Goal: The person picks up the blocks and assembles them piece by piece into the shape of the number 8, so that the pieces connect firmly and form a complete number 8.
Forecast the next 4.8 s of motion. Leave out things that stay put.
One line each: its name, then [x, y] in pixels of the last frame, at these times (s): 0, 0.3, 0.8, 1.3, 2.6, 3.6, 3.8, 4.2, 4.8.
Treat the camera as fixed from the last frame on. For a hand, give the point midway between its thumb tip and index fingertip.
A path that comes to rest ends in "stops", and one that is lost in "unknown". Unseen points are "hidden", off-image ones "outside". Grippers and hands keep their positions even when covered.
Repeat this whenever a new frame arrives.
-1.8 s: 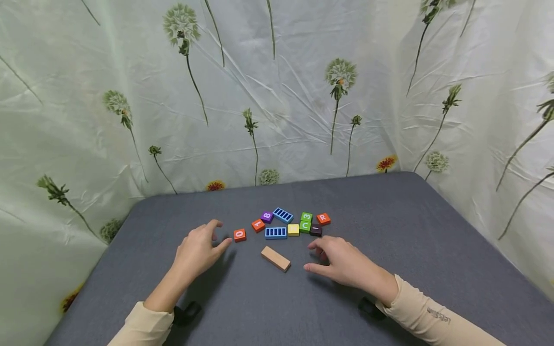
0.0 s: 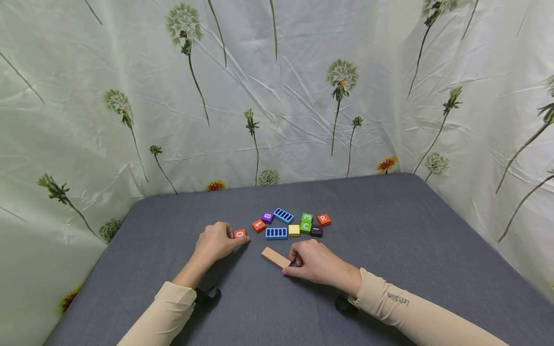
orange letter O block: [241, 235] [241, 234] [240, 234] [240, 235] [259, 255] stops
left hand: [236, 243] [237, 243] [237, 242] [234, 242] [252, 261] [255, 259] stops
right hand: [285, 271] [286, 272] [286, 272] [289, 271] [296, 272] [295, 266] [295, 266] [295, 265] [315, 241]

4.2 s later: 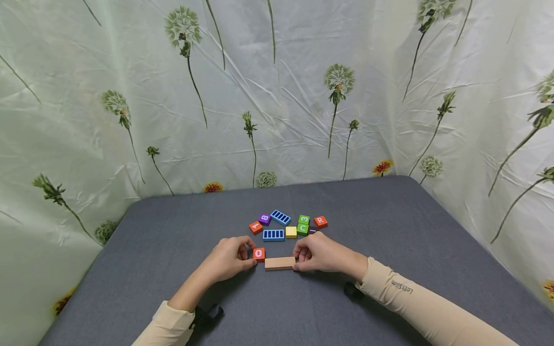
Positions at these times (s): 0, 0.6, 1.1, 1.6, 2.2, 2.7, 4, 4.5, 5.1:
orange letter R block: [320, 222] [320, 222] [320, 222] [320, 222] [322, 223] [325, 225] [300, 249] stops
right hand: [293, 267] [313, 243] [323, 223] [323, 224] [323, 226] [327, 228] [303, 253] stops

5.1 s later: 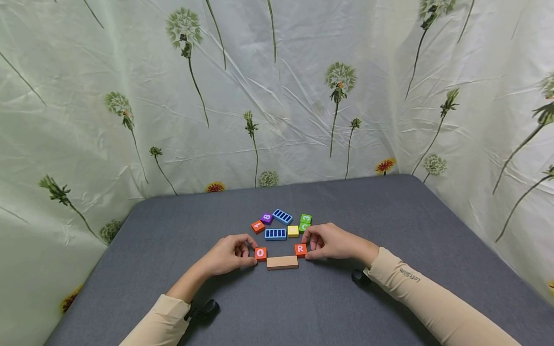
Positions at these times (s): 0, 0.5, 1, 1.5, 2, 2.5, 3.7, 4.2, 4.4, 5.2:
orange number 1 block: [258, 226] [258, 226] [258, 226] [258, 226] [258, 226] [258, 226] [244, 231] [245, 233] [245, 236] [244, 241]
left hand: [254, 258] [254, 257] [254, 257] [251, 251] [248, 230] [253, 231] [241, 234] [242, 237] [242, 239] [237, 246]

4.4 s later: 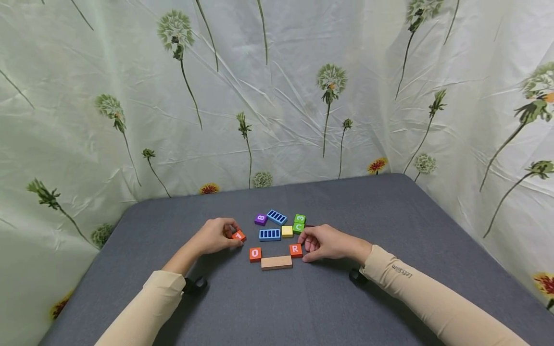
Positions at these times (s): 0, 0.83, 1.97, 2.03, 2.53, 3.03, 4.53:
orange number 1 block: [239, 236] [238, 242] [254, 275] stops
left hand: [237, 240] [231, 247] [247, 282] stops

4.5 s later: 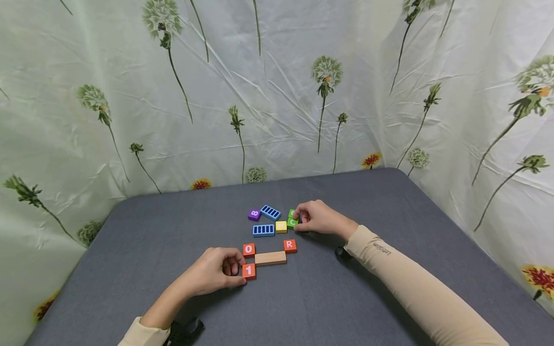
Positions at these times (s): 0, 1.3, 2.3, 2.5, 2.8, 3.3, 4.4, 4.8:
green letter C block: [293, 223] [296, 226] [297, 226] [299, 227] [299, 233] [297, 246] [294, 267] [293, 267]
right hand: [292, 226] [295, 229] [297, 228] [299, 231] [299, 237] [298, 250] [295, 272] [294, 271]

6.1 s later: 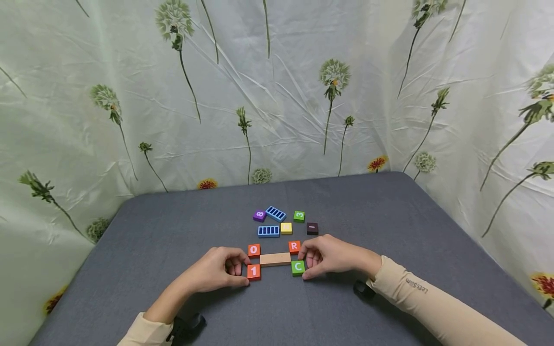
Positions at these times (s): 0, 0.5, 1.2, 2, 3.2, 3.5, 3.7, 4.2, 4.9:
purple number 8 block: [260, 216] [260, 216] [260, 216] [260, 216] [258, 216] [257, 216] [257, 216] [258, 216] [271, 223]
left hand: [246, 277] [240, 243] [251, 215] [256, 216] [255, 217] [255, 217] [255, 217] [255, 217] [269, 226]

